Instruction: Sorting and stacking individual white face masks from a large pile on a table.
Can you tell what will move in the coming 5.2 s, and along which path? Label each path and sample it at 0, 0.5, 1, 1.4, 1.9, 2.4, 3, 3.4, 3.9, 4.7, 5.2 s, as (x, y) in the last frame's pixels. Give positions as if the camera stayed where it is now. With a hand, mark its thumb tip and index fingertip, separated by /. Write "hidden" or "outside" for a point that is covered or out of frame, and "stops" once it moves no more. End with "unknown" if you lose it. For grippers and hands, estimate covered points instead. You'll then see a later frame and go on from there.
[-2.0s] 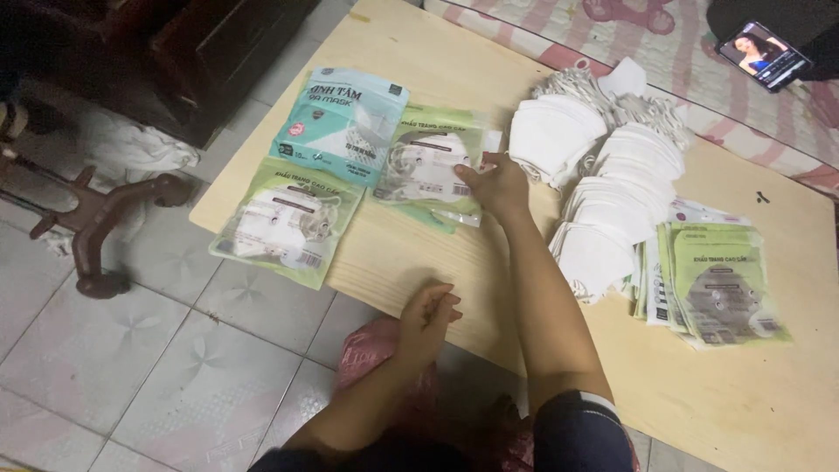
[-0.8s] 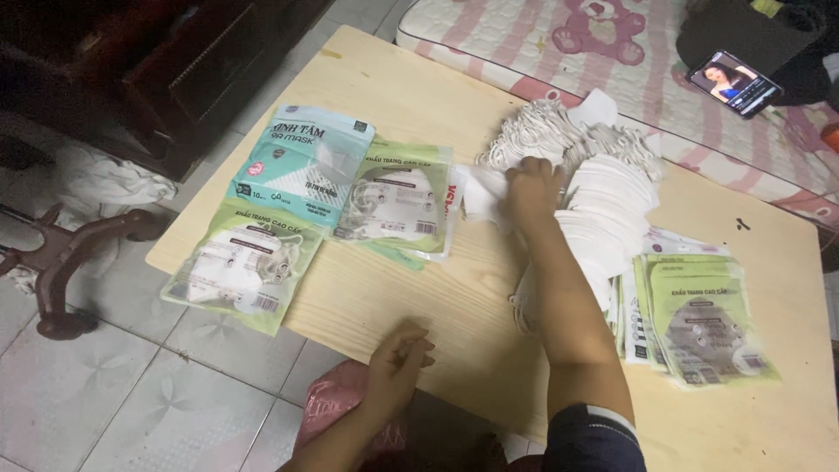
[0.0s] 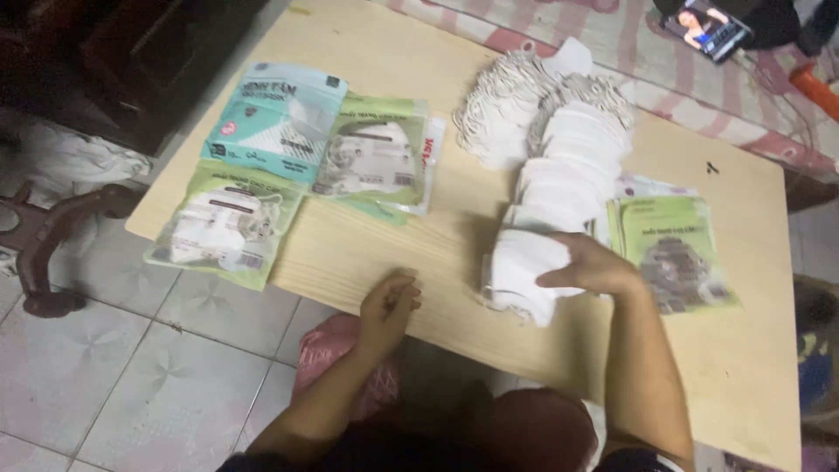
thick bundle of white masks: (527, 269) (543, 243) (538, 242) (534, 243) (529, 245) hidden hidden hidden hidden hidden hidden
small stack of white masks: hidden hidden hidden hidden hidden (503, 279) (483, 281) (472, 266) (484, 287) (482, 289) (477, 283)
white face mask: hidden hidden hidden hidden hidden hidden (528, 243) (543, 246) (491, 289) (484, 289) (478, 283)
left hand: (410, 289)/(413, 281) (488, 248)/(486, 234) (518, 243)/(503, 205) (513, 250)/(497, 211) (477, 258)/(469, 232) (494, 255)/(492, 234) (466, 260)/(473, 255) (451, 246)/(464, 245) (461, 252)/(476, 260) (468, 263)/(479, 264) (460, 257)/(472, 252)
right hand: (539, 282)/(530, 240) (554, 255)/(589, 208) (533, 256)/(592, 210) (535, 257)/(583, 219) (541, 255)/(558, 240) (519, 274)/(526, 267) (531, 257)/(555, 229) (569, 250)/(571, 249) (506, 277)/(509, 276) (496, 275)/(498, 275) (533, 259)/(560, 230)

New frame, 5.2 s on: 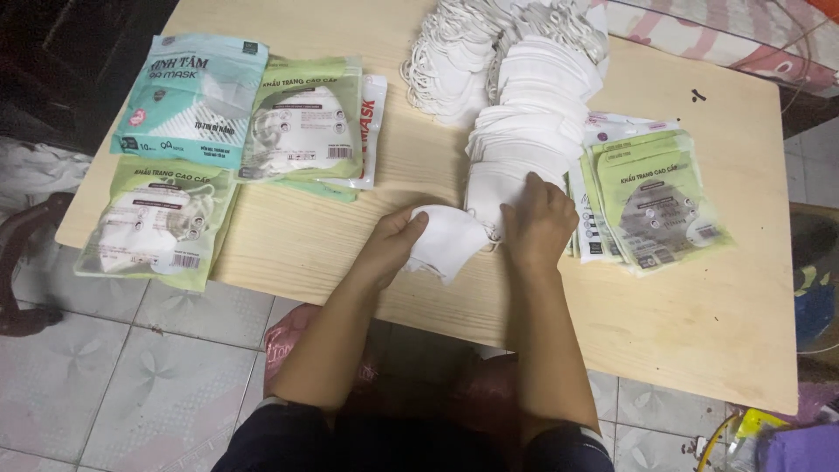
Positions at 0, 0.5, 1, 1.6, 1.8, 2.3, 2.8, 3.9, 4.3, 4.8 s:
small stack of white masks: (446, 241) (440, 223) (452, 243) (450, 237) (450, 236) (451, 237) (447, 238) (451, 238) (454, 241) (445, 230)
white face mask: (447, 241) (440, 223) hidden hidden hidden hidden hidden hidden hidden hidden
white face mask: (498, 193) (524, 195) (456, 243) (450, 237) (450, 236) (451, 237) hidden hidden hidden hidden
white face mask: hidden hidden hidden (498, 190) (499, 190) (507, 199) (469, 238) (451, 238) (454, 241) (445, 230)
white face mask: hidden hidden hidden hidden hidden hidden hidden (496, 193) (495, 195) (514, 201)
left hand: (424, 215)/(438, 209) (406, 201)/(424, 194) (421, 209)/(440, 206) (425, 210)/(439, 198) (421, 210)/(438, 200) (421, 205)/(436, 190) (418, 206)/(435, 200) (419, 209)/(435, 190) (429, 225)/(448, 209) (417, 223)/(437, 215)
right hand: (508, 210)/(533, 175) (555, 200)/(561, 197) (474, 230)/(478, 228) (504, 200)/(524, 188) (509, 210)/(536, 177) (528, 205)/(538, 199) (470, 233)/(479, 221) (512, 211)/(535, 183) (526, 198)/(531, 187) (548, 205)/(548, 203)

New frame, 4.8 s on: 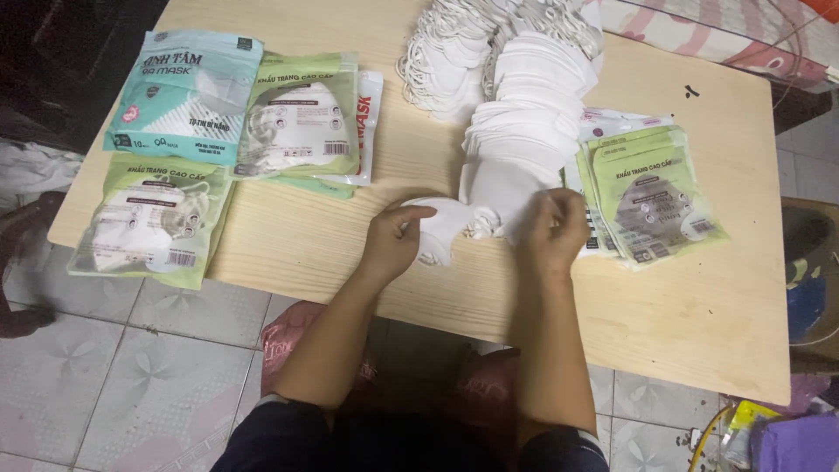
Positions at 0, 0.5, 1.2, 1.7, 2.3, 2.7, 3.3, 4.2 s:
small stack of white masks: (442, 227) (454, 241) (453, 246) (442, 239) (453, 234) (460, 247) (453, 241) (451, 237)
white face mask: (510, 198) (457, 240) (453, 246) (442, 239) hidden hidden hidden hidden
white face mask: hidden hidden (492, 193) (509, 209) (457, 232) (460, 245) (453, 238) hidden
white face mask: hidden hidden hidden hidden hidden (500, 188) (515, 191) (454, 234)
left hand: (413, 221)/(434, 212) (439, 216)/(446, 218) (435, 213)/(441, 216) (419, 207)/(434, 214) (427, 209)/(437, 209) (439, 219)/(448, 219) (432, 213)/(438, 205) (427, 209)/(440, 205)
right hand: (544, 201)/(544, 200) (484, 220)/(489, 215) (505, 209)/(523, 191) (517, 215)/(530, 199) (471, 215)/(483, 211) (508, 206)/(545, 171) (553, 195)/(561, 196) (478, 214)/(484, 214)

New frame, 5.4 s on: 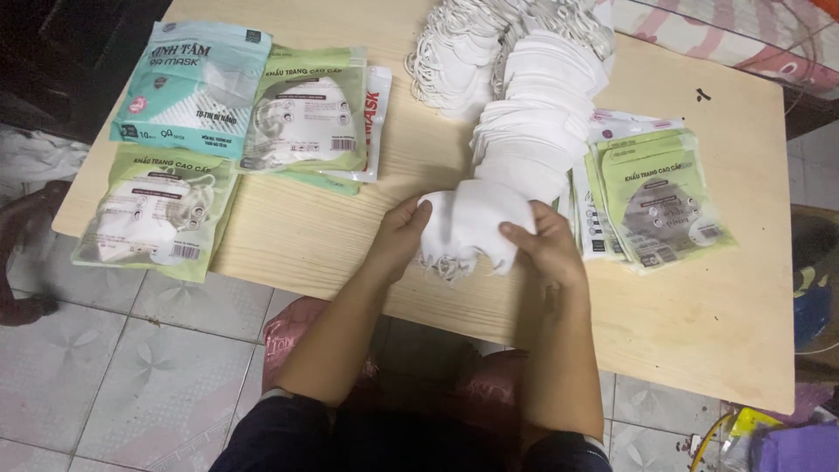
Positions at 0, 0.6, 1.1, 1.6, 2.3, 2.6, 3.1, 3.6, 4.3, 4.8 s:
small stack of white masks: (446, 236) (459, 233) (461, 234) (457, 234) (456, 233) (456, 232) (464, 239) (457, 240) (459, 237) (457, 243)
white face mask: (490, 223) (463, 230) (462, 231) (459, 231) hidden hidden hidden hidden hidden hidden
white face mask: hidden hidden (505, 184) (511, 192) (466, 230) (459, 229) (466, 236) (458, 237) hidden hidden
white face mask: hidden hidden hidden hidden hidden hidden (513, 184) (516, 194) (465, 233) (460, 238)
right hand: (496, 224)/(507, 215) (469, 221)/(482, 211) (512, 205)/(545, 167) (518, 201)/(543, 175) (474, 232)/(489, 211) (466, 231)/(482, 210) (523, 196)/(559, 162) (549, 190)/(557, 192) (488, 215)/(497, 213) (525, 201)/(558, 167)

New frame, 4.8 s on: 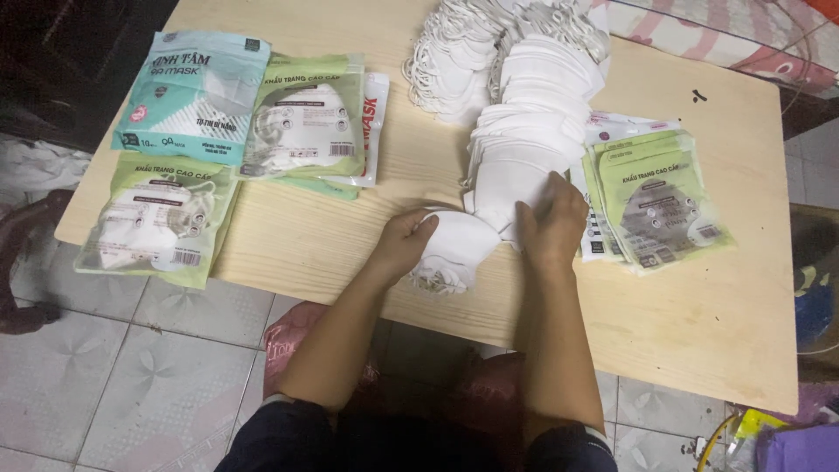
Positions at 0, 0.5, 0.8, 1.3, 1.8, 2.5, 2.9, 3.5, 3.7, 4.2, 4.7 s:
small stack of white masks: (455, 248) (454, 242) (444, 242) (457, 239) (451, 242) (453, 240) (444, 233) (450, 235) (447, 239) (452, 238) (447, 234)
white face mask: (506, 194) (533, 186) (480, 229) (461, 234) (453, 237) hidden hidden hidden hidden hidden hidden
white face mask: hidden hidden hidden hidden (503, 196) (463, 237) (445, 228) (452, 230) (448, 235) hidden hidden
white face mask: hidden hidden hidden hidden hidden hidden (508, 207) (530, 193) (535, 201) (461, 233) (451, 228)
left hand: (435, 214)/(447, 214) (433, 215)/(438, 211) (426, 202)/(443, 209) (428, 209)/(443, 205) (424, 211)/(437, 206) (422, 203)/(439, 201) (406, 199)/(420, 191) (418, 201)/(430, 195) (422, 206)/(433, 201) (419, 201)/(436, 198) (415, 201)/(426, 195)
right hand: (521, 205)/(554, 171) (569, 195)/(582, 201) (510, 207)/(518, 205) (495, 211)/(503, 210) (518, 194)/(544, 168) (487, 224)/(491, 222) (530, 203)/(532, 199) (569, 199)/(574, 197) (568, 197)/(571, 198) (484, 220)/(489, 221) (517, 205)/(549, 169)

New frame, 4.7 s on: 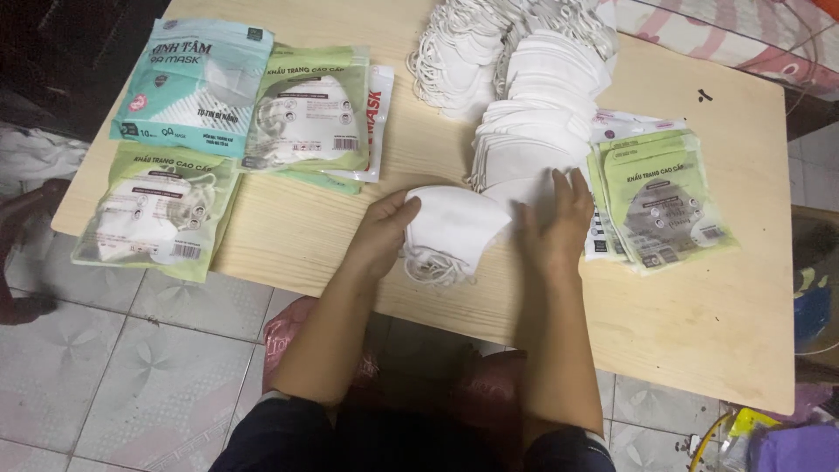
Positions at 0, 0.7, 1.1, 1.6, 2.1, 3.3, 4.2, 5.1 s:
white face mask: (519, 191) (533, 190) (470, 232) (463, 235) (464, 241) hidden hidden hidden
white face mask: hidden hidden hidden hidden (516, 170) (499, 231) (459, 244) (457, 233)
white face mask: hidden hidden hidden hidden hidden hidden (513, 174) (547, 177)
left hand: (420, 199)/(431, 192) (424, 200)/(436, 197) (423, 200)/(437, 197) (433, 208)/(443, 204) (436, 211)/(450, 195) (441, 206)/(447, 208) (435, 219)/(436, 212) (427, 203)/(437, 202)
right hand: (521, 204)/(555, 169) (574, 199)/(579, 195) (505, 221)/(508, 222) (513, 201)/(513, 203) (533, 180)/(550, 165) (513, 218)/(524, 207) (537, 184)/(561, 160) (591, 181)/(599, 187)

